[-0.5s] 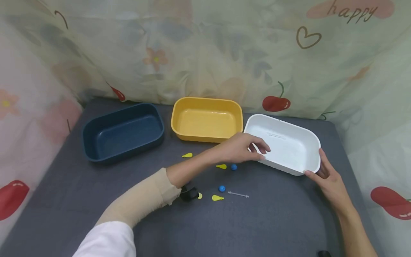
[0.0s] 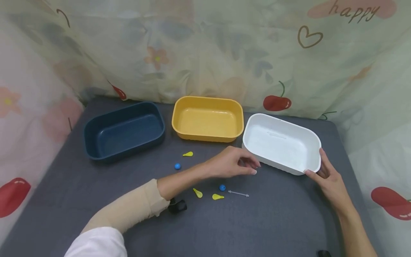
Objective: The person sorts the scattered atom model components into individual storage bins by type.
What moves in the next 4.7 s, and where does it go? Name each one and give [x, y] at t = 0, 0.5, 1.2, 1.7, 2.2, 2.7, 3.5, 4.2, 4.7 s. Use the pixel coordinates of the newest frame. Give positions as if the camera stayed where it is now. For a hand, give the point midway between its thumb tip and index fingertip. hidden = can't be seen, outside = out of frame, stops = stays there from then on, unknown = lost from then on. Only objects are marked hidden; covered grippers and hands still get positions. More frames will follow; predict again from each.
thin white plastic rod: [239, 193] [239, 193] [239, 193] [239, 193] [241, 193] [244, 180] [258, 160] [273, 149] [279, 150]
left hand: [255, 170] [242, 177] [234, 187] [233, 190] [234, 189] [236, 175] [248, 158] [263, 148] [269, 145]

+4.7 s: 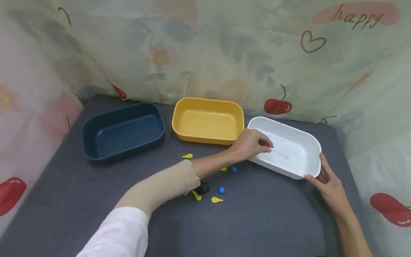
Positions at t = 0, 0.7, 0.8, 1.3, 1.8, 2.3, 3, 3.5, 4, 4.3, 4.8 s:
thin white plastic rod: [279, 153] [287, 148] [287, 148] [288, 145] [280, 153] [279, 154] hidden hidden hidden hidden hidden
left hand: [269, 148] [275, 145] [276, 145] [275, 143] [270, 147] [269, 147] [277, 143] [268, 138] [248, 130] [234, 127] [208, 121]
right hand: [308, 163] [308, 163] [309, 164] [308, 164] [308, 164] [308, 164] [310, 162] [312, 157] [296, 155] [285, 154] [263, 153]

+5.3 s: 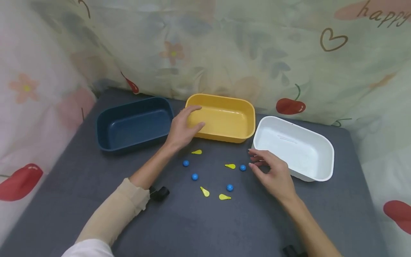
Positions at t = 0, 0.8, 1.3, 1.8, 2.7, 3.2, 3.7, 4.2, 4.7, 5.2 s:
yellow teardrop-shaped model piece: [231, 166] [231, 166] [231, 166] [231, 165] [229, 160] [230, 156] [230, 149] [227, 138] [228, 128] [225, 122]
left hand: [203, 115] [194, 116] stops
right hand: [248, 158] [231, 162] [228, 163] [228, 165] [226, 161] [227, 157] [227, 150] [225, 140] [226, 129] [225, 123]

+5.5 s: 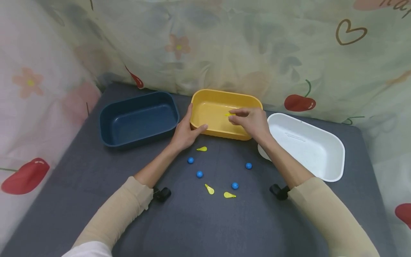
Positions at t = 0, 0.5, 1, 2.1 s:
yellow teardrop-shaped model piece: [230, 114] [226, 109] stops
right hand: [229, 116] [225, 112] stops

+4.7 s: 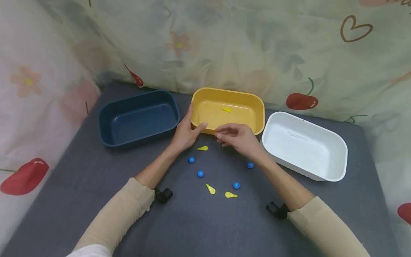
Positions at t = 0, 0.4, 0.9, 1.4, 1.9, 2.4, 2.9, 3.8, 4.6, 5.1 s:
yellow teardrop-shaped model piece: [203, 148] [203, 148] [203, 148] [203, 148] [203, 148] [203, 151] [203, 153] [211, 149] [226, 127] [229, 119]
right hand: [216, 133] [214, 141] [211, 144] [207, 146] [205, 147] [205, 151] [205, 152] [211, 149] [225, 128] [229, 121]

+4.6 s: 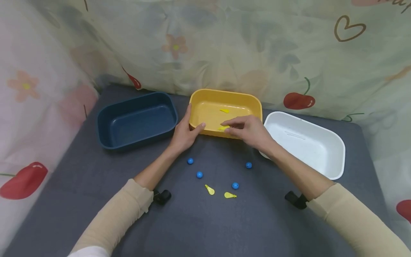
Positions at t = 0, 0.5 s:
yellow teardrop-shaped model piece: [223, 128] [227, 119]
right hand: [223, 129] [227, 121]

